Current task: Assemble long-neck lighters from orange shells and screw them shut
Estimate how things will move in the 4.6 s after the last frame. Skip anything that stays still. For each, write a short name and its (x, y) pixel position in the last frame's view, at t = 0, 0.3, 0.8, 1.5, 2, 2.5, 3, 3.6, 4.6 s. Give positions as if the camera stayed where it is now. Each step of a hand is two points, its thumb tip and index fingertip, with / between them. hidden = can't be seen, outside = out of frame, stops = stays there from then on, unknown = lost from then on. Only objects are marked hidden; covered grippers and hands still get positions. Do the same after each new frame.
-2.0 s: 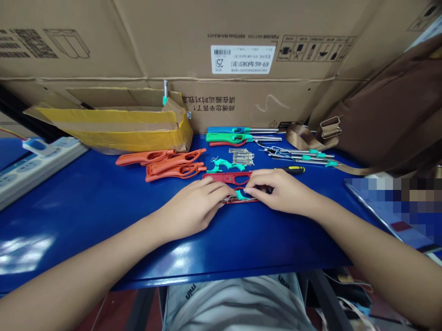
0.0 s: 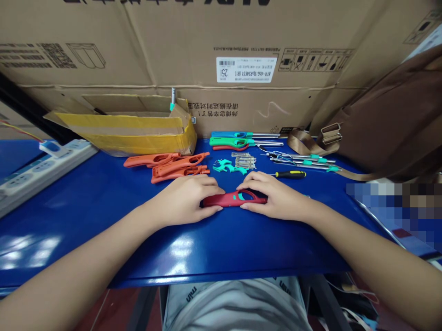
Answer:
red-orange long-neck lighter body: (233, 202) (233, 202) (233, 202) (233, 201) (233, 195) (235, 191) (235, 191) (233, 200) (234, 192)
left hand: (218, 206)/(224, 198) (215, 206)/(223, 198) (216, 206)/(225, 197) (217, 205)/(224, 196) (227, 201)/(222, 196) (227, 197)/(224, 191) (231, 191)/(221, 204) (230, 211)/(232, 205) (224, 201)/(220, 197)
right hand: (244, 206)/(237, 194) (243, 206)/(236, 194) (244, 206)/(238, 194) (244, 207)/(238, 195) (246, 200)/(236, 195) (246, 198)/(244, 189) (248, 194)/(252, 190) (245, 205)/(238, 200) (252, 196)/(256, 199)

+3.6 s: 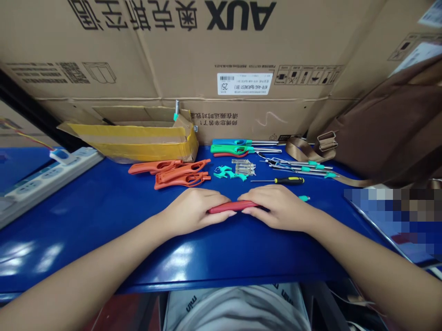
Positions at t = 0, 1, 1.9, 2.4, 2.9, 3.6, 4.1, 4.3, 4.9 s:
red-orange long-neck lighter body: (233, 206) (234, 197) (237, 203) (244, 207) (246, 208) (248, 206) (243, 198) stops
teal neck collar: (304, 198) hidden (305, 196) (296, 184) (297, 187) (300, 191) (313, 194) stops
left hand: (231, 216)/(232, 210) (225, 207)/(221, 202) (234, 212)/(235, 200) (233, 223)/(240, 208) (236, 229)/(244, 207) (239, 225)/(243, 203) (237, 207)/(238, 197) (235, 203)/(237, 196) (234, 205)/(236, 200)
right hand: (245, 211)/(239, 206) (252, 201)/(256, 205) (243, 210)/(240, 203) (243, 214)/(239, 207) (246, 214)/(242, 210) (244, 211)/(240, 203) (241, 205)/(239, 200) stops

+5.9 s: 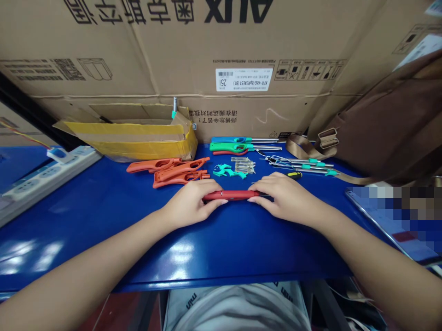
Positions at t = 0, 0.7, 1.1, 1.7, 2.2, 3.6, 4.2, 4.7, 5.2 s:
red-orange long-neck lighter body: (233, 195) (206, 173) (217, 185) (221, 191) (225, 193) (234, 195) (234, 197) (233, 199) (244, 203)
black and yellow screwdriver: (291, 175) (291, 175) (291, 175) (291, 175) (291, 175) hidden (284, 178) (286, 182) (266, 171)
teal neck collar: (288, 180) (266, 172) (258, 185) (252, 190) (256, 191) (265, 189) (263, 191) (262, 194) (272, 201)
left hand: (228, 201)/(226, 200) (201, 181)/(191, 181) (215, 192)/(205, 193) (218, 199)/(213, 196) (226, 201)/(215, 204) (219, 205)/(225, 191) (214, 206)/(215, 197) (212, 206)/(214, 199) (232, 214)/(228, 190)
right hand: (249, 199)/(250, 197) (264, 174)/(261, 166) (255, 190)/(249, 183) (252, 194)/(252, 192) (258, 193)/(251, 188) (263, 192)/(270, 194) (286, 176)/(279, 175) (287, 184)/(282, 183) (256, 173)/(255, 174)

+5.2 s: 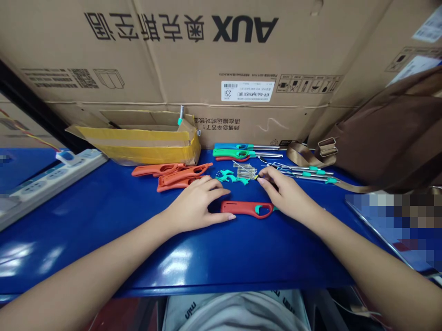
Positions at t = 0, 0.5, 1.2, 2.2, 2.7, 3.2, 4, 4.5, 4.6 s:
black and yellow screwdriver: (268, 177) (256, 178) (265, 173) (276, 179) (280, 176) (277, 180) stops
tiny metal screw: hidden hidden hidden (228, 188) (228, 190) (230, 196) stops
left hand: (235, 220)/(231, 195) (239, 220)/(236, 182) (236, 210)/(237, 187) (228, 183)/(231, 192) (232, 196)/(231, 196) (229, 199)/(233, 201) stops
right hand: (259, 179)/(258, 180) (256, 182)/(249, 175) (263, 174)/(260, 167) (281, 173)/(279, 171) (283, 168)/(283, 170) (279, 172)/(279, 172) stops

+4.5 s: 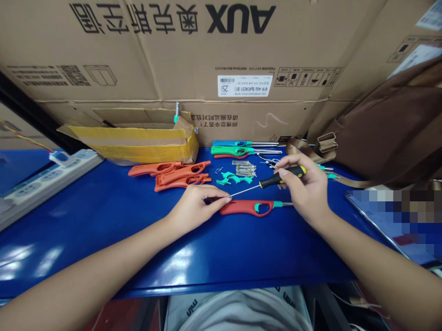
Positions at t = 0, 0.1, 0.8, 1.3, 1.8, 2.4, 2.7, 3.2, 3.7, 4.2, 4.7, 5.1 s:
black and yellow screwdriver: (278, 177) (278, 178) (277, 178) (277, 179) (278, 178) (280, 177) (279, 178) (277, 179) (278, 179) (281, 160) (274, 175) (264, 182)
tiny metal screw: (230, 196) (230, 196) (230, 196) (230, 196) (230, 196) (230, 195) (230, 195) (231, 197) (232, 198) (244, 200) (236, 213) (235, 216)
left hand: (229, 199)/(233, 201) (230, 199)/(233, 201) (230, 199)/(233, 201) (230, 199)/(233, 202) (230, 199)/(232, 202) (230, 200)/(233, 202) (230, 199)/(233, 202) (230, 201)/(233, 204) (232, 203)/(235, 200) (239, 226)/(241, 210) (239, 229)/(245, 211) (240, 230)/(244, 212)
right hand: (279, 170)/(279, 169) (280, 169)/(278, 168) (279, 170)/(279, 168) (280, 170)/(279, 168) (280, 170)/(278, 169) (282, 169)/(280, 167) (281, 170)/(280, 168) (279, 173)/(277, 170) (268, 176)/(278, 166) (268, 142)/(280, 152) (271, 148)/(275, 161) (256, 164)/(264, 172)

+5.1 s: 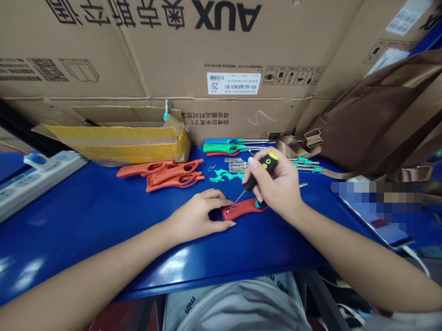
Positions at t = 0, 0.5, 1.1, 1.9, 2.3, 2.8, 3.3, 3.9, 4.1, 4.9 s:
red-orange long-neck lighter body: (245, 207) (245, 207) (243, 208) (240, 210) (236, 211) (241, 210) (244, 208) (234, 211) (238, 209) (240, 207)
black and yellow screwdriver: (256, 177) (252, 180) (255, 188) (252, 193) (251, 196) (246, 194) (244, 187) (249, 202) (245, 200) (243, 190)
right hand: (247, 159)/(255, 167) (243, 165)/(250, 173) (236, 189)/(241, 160) (234, 195)/(240, 185) (233, 199)/(235, 192) (245, 193)/(234, 185) (251, 183)/(231, 171) (232, 211)/(234, 199) (256, 202)/(232, 195) (245, 194)/(228, 170)

